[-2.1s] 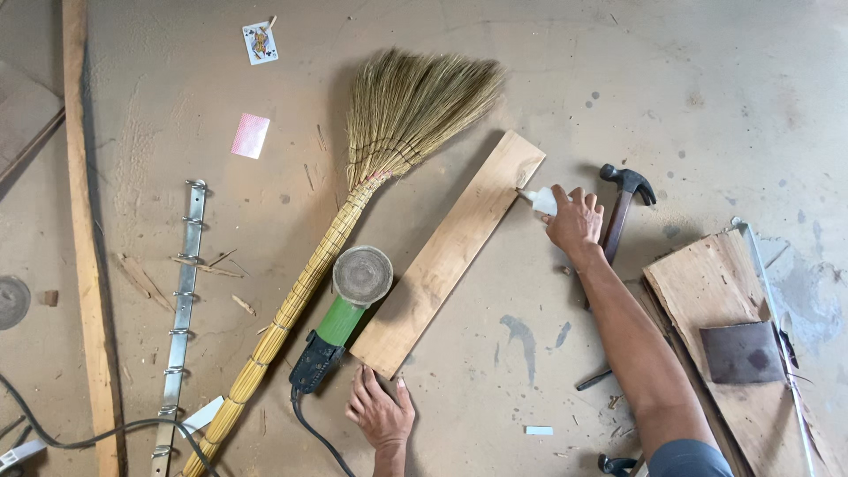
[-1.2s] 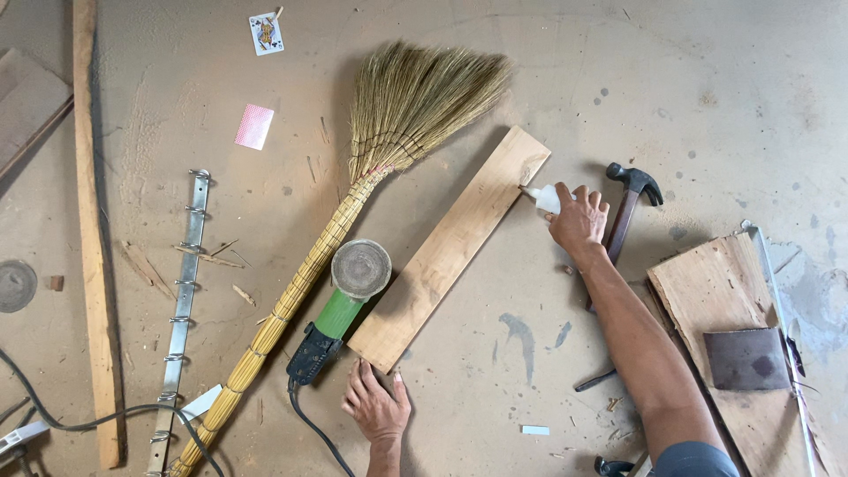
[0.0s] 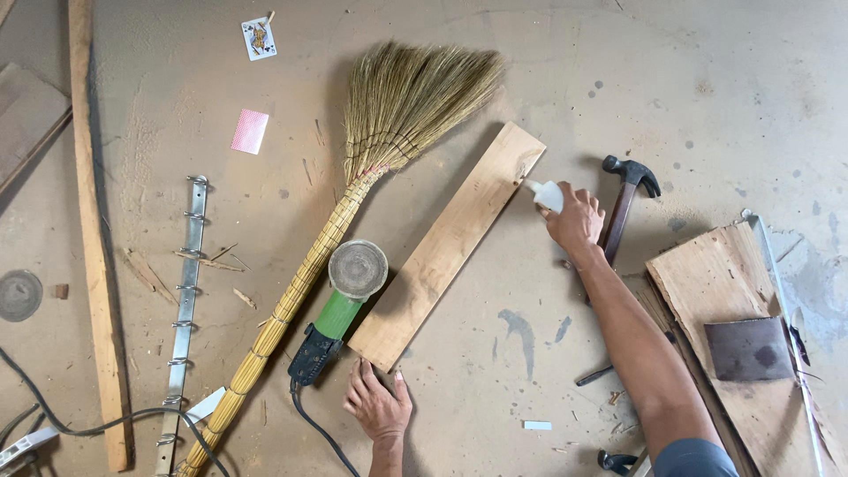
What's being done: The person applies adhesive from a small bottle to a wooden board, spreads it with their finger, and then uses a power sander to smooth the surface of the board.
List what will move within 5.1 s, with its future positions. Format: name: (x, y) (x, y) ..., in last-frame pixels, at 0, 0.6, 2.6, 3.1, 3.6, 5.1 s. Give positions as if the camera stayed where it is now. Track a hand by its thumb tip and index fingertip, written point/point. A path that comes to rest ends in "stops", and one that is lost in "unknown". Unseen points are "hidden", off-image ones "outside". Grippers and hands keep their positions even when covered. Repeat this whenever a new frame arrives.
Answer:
small white glue bottle: (547, 196) (573, 259) hidden hidden (572, 307) (544, 262)
left hand: (399, 379)/(366, 366) (400, 377)/(365, 364) (135, 245)/(120, 216) (153, 222)/(152, 205) (163, 218)/(166, 210) (298, 346)/(300, 360)
right hand: (544, 217)/(557, 192) (549, 266)/(587, 257) unknown

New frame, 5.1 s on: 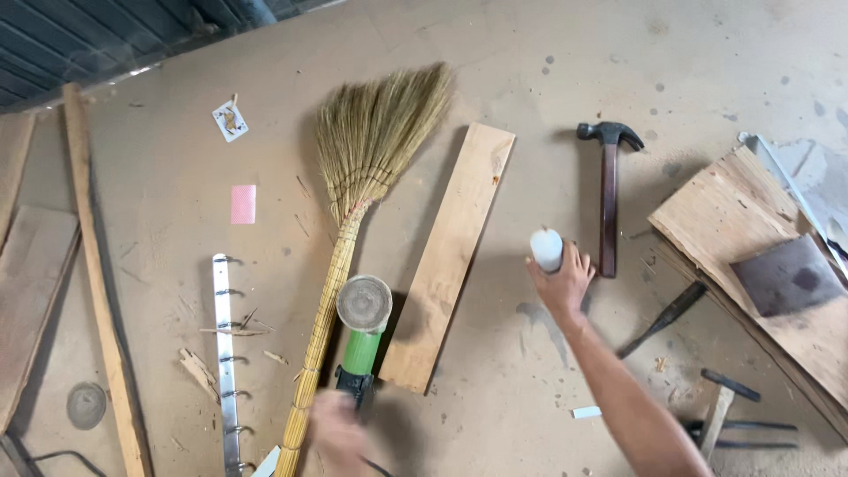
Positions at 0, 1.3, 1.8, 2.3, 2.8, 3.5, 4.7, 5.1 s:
small white glue bottle: (546, 249) (525, 199) (524, 199) (524, 199) (527, 198) (526, 198) (560, 218) (562, 253)
left hand: (333, 394)/(338, 406) (419, 382)/(422, 382) (420, 382)/(422, 381) (420, 381)/(423, 382) (421, 381)/(424, 381) (421, 381)/(424, 380) (458, 259)/(457, 263) (502, 174)/(494, 179)
right hand: (530, 264)/(560, 244) (542, 217)/(539, 188) (544, 217)/(541, 191) (543, 217)/(541, 191) (542, 219)/(541, 186) (544, 217)/(541, 190) (543, 242)/(568, 216) (540, 262)/(568, 243)

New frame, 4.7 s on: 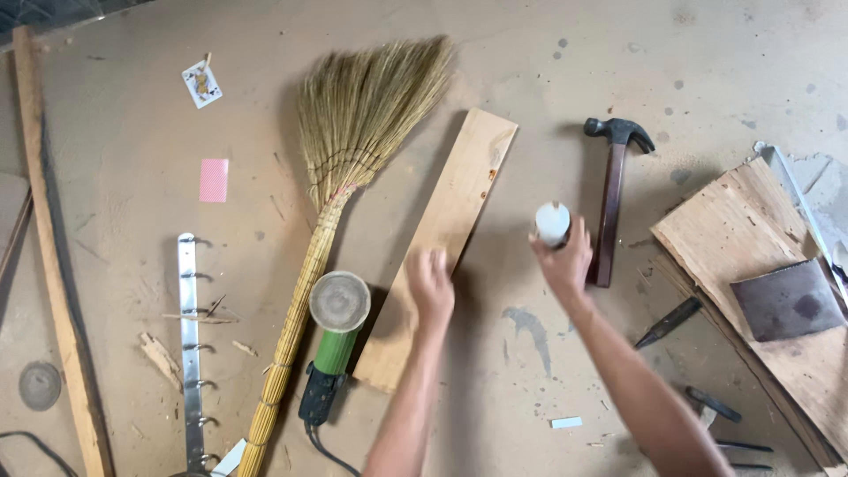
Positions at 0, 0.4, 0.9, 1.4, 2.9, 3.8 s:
small white glue bottle: (553, 223) (551, 260) stops
left hand: (440, 261)/(439, 265) (495, 171)/(487, 175) (493, 172)/(492, 172) (488, 176)/(494, 173) (491, 172)/(486, 171) (470, 218)/(475, 197)
right hand: (532, 246)/(562, 221) (527, 268)/(559, 251) stops

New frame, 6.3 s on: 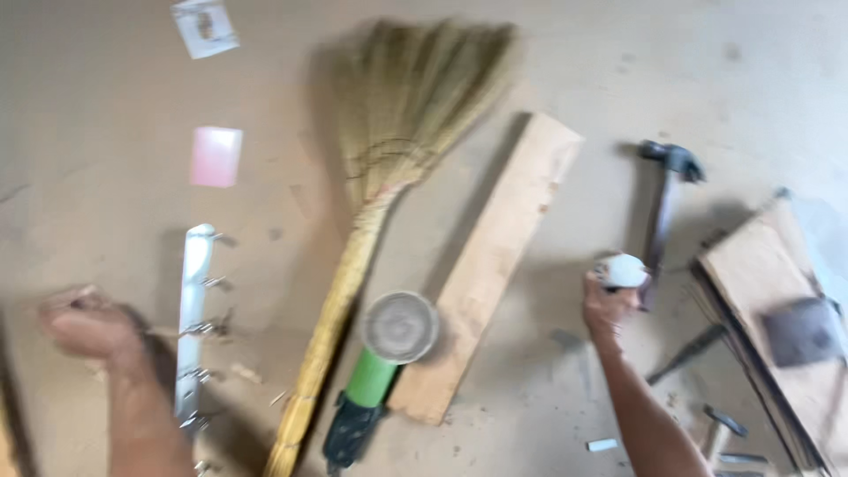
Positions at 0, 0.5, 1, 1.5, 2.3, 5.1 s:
long thin wood splinter: hidden (206, 327) (293, 304) stops
left hand: (86, 292)/(82, 299) (155, 325)/(156, 322) (530, 224)/(528, 223) (555, 204)/(552, 208) (539, 224)/(558, 208) (35, 197)/(17, 201)
right hand: (622, 278)/(623, 267) (591, 276)/(624, 264) (582, 278)/(620, 263) (584, 278)/(620, 262) (584, 277)/(619, 263) (555, 238)/(566, 233)

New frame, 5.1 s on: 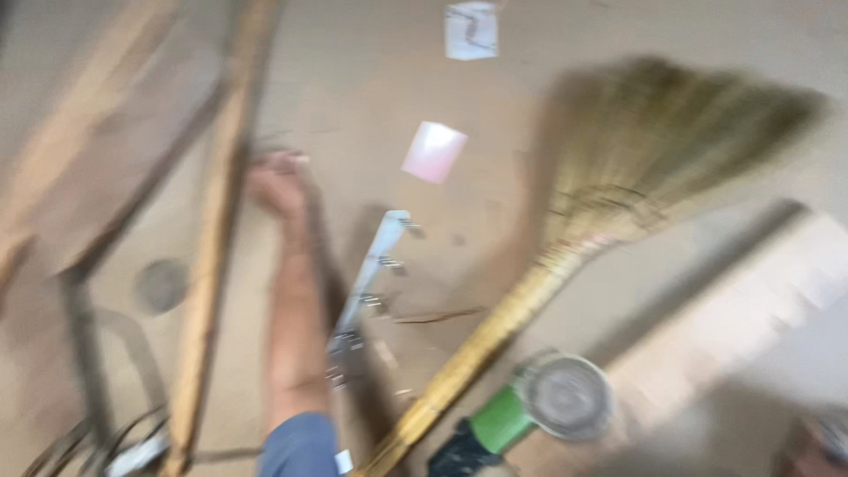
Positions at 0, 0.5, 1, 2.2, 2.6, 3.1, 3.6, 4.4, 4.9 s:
light rectangular wooden board: (696, 342) (696, 342) (696, 342) (696, 342) (696, 342) (696, 342) (696, 342) (697, 364) (695, 386)
left hand: (281, 156)/(269, 156) (300, 225)/(294, 223) (713, 430)/(706, 416) (794, 334)/(779, 333) (779, 369)/(801, 349) (767, 382)/(805, 353) outside outside/(541, 476) outside
right hand: (754, 365)/(773, 365) (827, 452)/outside (802, 439)/outside (804, 441)/outside (808, 442)/outside (807, 440)/outside (828, 465)/outside outside outside

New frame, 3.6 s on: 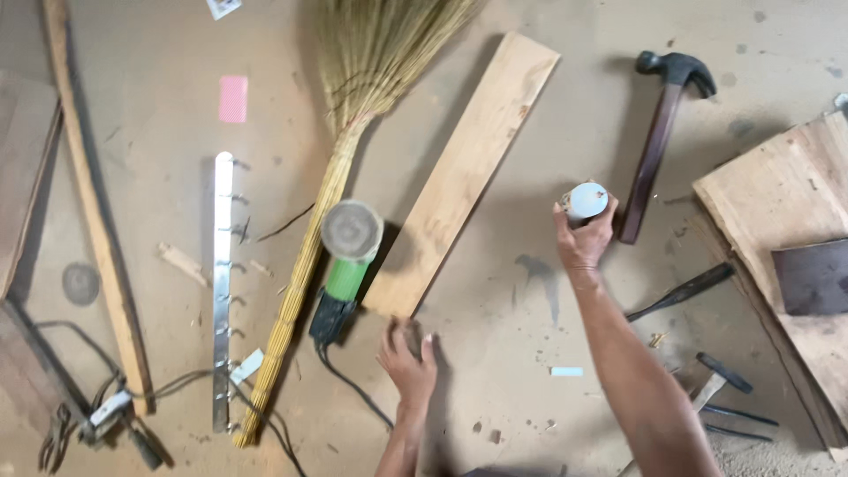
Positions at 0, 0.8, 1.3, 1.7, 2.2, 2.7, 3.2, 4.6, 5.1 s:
small white glue bottle: (586, 201) (516, 366) (616, 347) (635, 354) (628, 360) (633, 370) (635, 382) stops
light rectangular wooden board: (462, 176) (467, 178) (461, 192) (453, 207) (444, 211) (430, 210) (486, 261) (484, 236) (466, 228)
left hand: (430, 333)/(413, 324) (435, 334)/(382, 299) (434, 359)/(426, 324) (423, 363)/(441, 339) (396, 361)/(432, 347) (359, 352)/(420, 327) (496, 452)/(429, 370) (439, 389)/(424, 330) (463, 365)/(443, 303)
right hand: (559, 210)/(597, 191) (498, 372)/(538, 350) (578, 331)/(626, 325) (596, 336)/(653, 331) (595, 344)/(646, 340) (600, 348)/(666, 343) (490, 384)/(481, 351) (463, 388)/(475, 332) (410, 422)/(444, 364)

